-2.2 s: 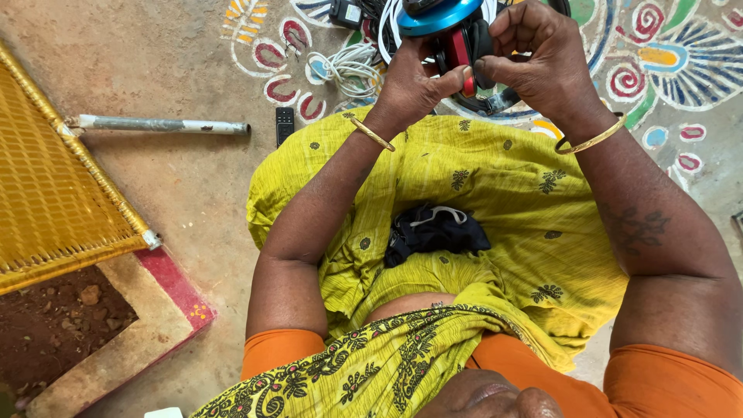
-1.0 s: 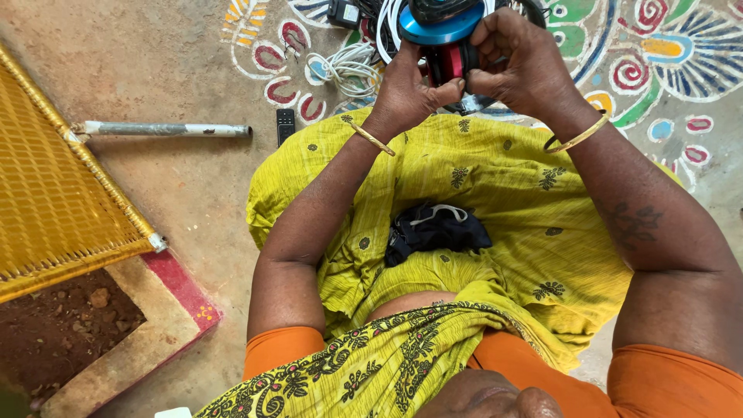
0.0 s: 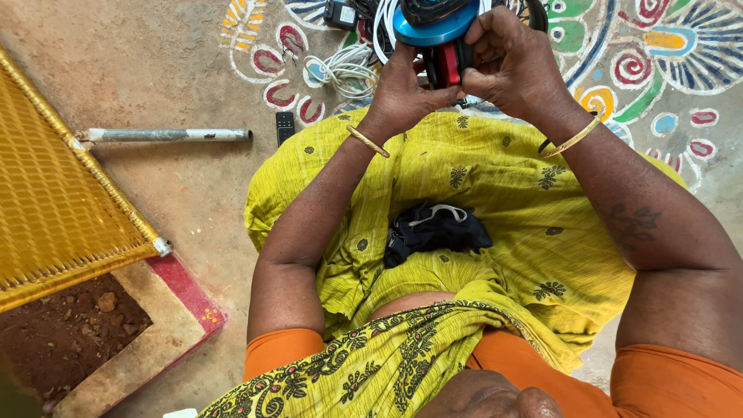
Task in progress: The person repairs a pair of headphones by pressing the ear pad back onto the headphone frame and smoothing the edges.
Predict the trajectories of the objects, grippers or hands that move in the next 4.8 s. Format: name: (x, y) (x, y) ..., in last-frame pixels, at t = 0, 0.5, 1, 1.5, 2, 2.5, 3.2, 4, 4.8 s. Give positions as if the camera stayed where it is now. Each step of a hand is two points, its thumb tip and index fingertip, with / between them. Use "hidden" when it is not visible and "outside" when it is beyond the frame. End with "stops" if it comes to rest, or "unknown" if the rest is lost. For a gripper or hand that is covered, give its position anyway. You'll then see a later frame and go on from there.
black headphones with red and blue ear cups: (446, 38) (444, 39) (446, 35) (440, 29) (422, 27) (262, 18) (170, 3) outside outside
left hand: (464, 95)/(433, 28) (462, 91)/(432, 25) (459, 78)/(438, 32) (462, 55)/(446, 16) (442, 50)/(422, 22) (216, 15)/(214, 6) (188, 29)/(162, 8) (189, 16)/outside (271, 1)/outside
right hand: (464, 69)/(476, 41) (459, 71)/(475, 43) (464, 60)/(477, 36) (464, 62)/(468, 29) (449, 60)/(445, 35) (416, 77)/(409, 69) (292, 75)/(292, 71) (285, 60)/(291, 67) (328, 18)/(328, 39)

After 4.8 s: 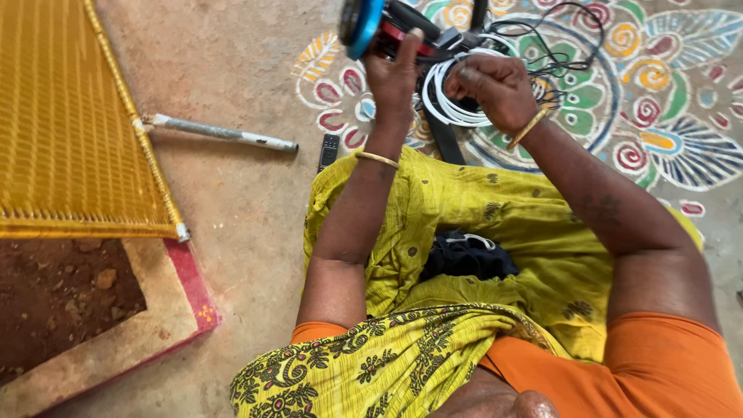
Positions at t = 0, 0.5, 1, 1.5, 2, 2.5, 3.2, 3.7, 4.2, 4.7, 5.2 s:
black headphones with red and blue ear cups: (406, 28) (509, 61) (557, 77) (564, 74) (564, 79) (562, 79) (587, 106) stops
left hand: (416, 37)/(402, 26) (508, 79)/(503, 67) (552, 98)/(545, 86) (559, 94)/(553, 76) (536, 87)/(563, 76) (545, 85)/(566, 81) (574, 134)/(580, 86) (574, 140)/(580, 88) (573, 148)/(582, 92) stops
right hand: (464, 72)/(454, 88) (527, 137)/(500, 143) (539, 142)/(524, 160) (541, 154)/(533, 144) (516, 160)/(525, 150) (524, 169)/(549, 170) (612, 134)/(626, 106) (598, 140)/(608, 130) (599, 139)/(612, 139) (599, 141)/(613, 148) (599, 139)/(612, 150)

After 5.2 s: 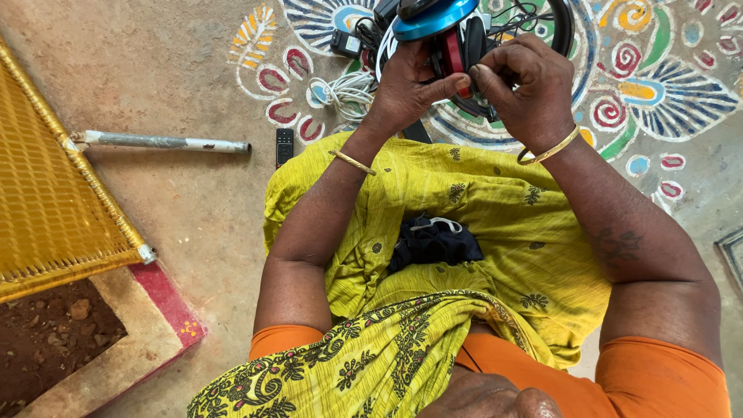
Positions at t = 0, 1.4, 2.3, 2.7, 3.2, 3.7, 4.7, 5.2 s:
right hand: (477, 67)/(492, 74) (475, 80)/(479, 62) (480, 75)/(480, 63) (481, 81)/(481, 69) (489, 68)/(493, 62) (476, 69)/(482, 60) (476, 75)/(483, 67) (484, 70)/(487, 65)

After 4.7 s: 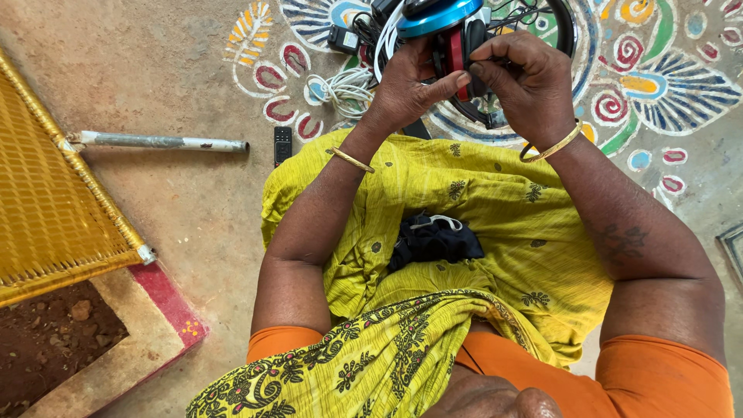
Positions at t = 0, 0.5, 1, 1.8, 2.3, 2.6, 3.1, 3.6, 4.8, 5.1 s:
left hand: (465, 83)/(452, 31) (462, 78)/(452, 28) (462, 80)/(454, 33) (466, 89)/(453, 36) (467, 92)/(452, 36) (469, 96)/(454, 36) (469, 94)/(452, 41) (466, 93)/(449, 44) (445, 61)/(444, 25) (445, 59)/(447, 28)
right hand: (475, 69)/(483, 60) (484, 63)/(487, 58) (473, 74)/(483, 64) (475, 77)/(488, 66) (476, 78)/(488, 70) (476, 74)/(488, 67) (474, 78)/(487, 70) (475, 76)/(488, 70) (476, 85)/(483, 77) (469, 87)/(479, 78)

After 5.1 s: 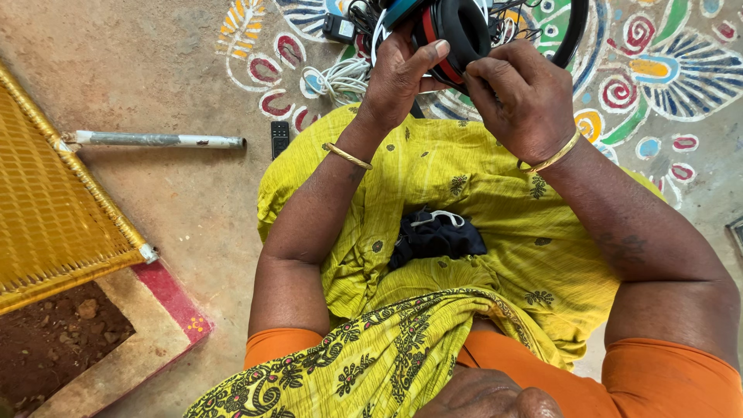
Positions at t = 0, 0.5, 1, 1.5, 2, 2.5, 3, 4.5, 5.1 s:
left hand: (442, 49)/(444, 14) (443, 46)/(447, 19) (445, 49)/(448, 18) (451, 53)/(449, 13) (448, 57)/(447, 6) (455, 71)/(449, 11) (437, 52)/(440, 9) (454, 60)/(448, 18) (454, 60)/(449, 14)
right hand: (467, 79)/(477, 69) (468, 77)/(477, 69) (466, 72)/(477, 66) (459, 59)/(472, 55) (467, 64)/(481, 66) (469, 66)/(482, 65) (498, 40)/(510, 42) (473, 67)/(485, 62) (465, 69)/(480, 64)

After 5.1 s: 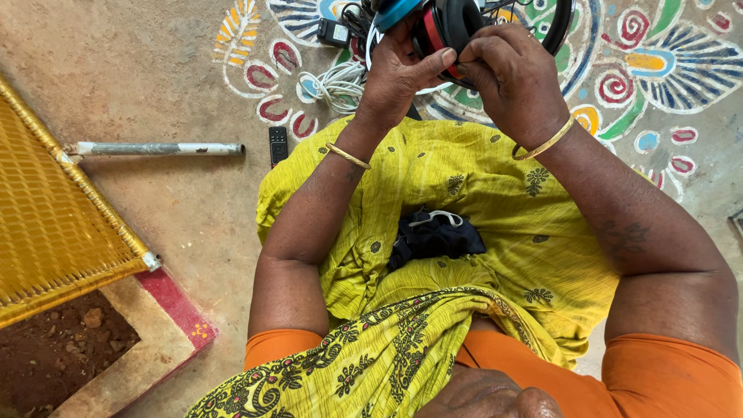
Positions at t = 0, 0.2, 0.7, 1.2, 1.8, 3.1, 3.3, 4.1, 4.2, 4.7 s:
left hand: (447, 58)/(440, 13) (441, 52)/(438, 10) (438, 54)/(434, 4) (443, 59)/(439, 7) (440, 54)/(442, 14) (455, 71)/(448, 19) (456, 73)/(450, 18) (459, 78)/(449, 31) (460, 78)/(450, 33) (456, 76)/(455, 34)
right hand: (458, 66)/(472, 60) (464, 66)/(474, 58) (468, 65)/(477, 56) stops

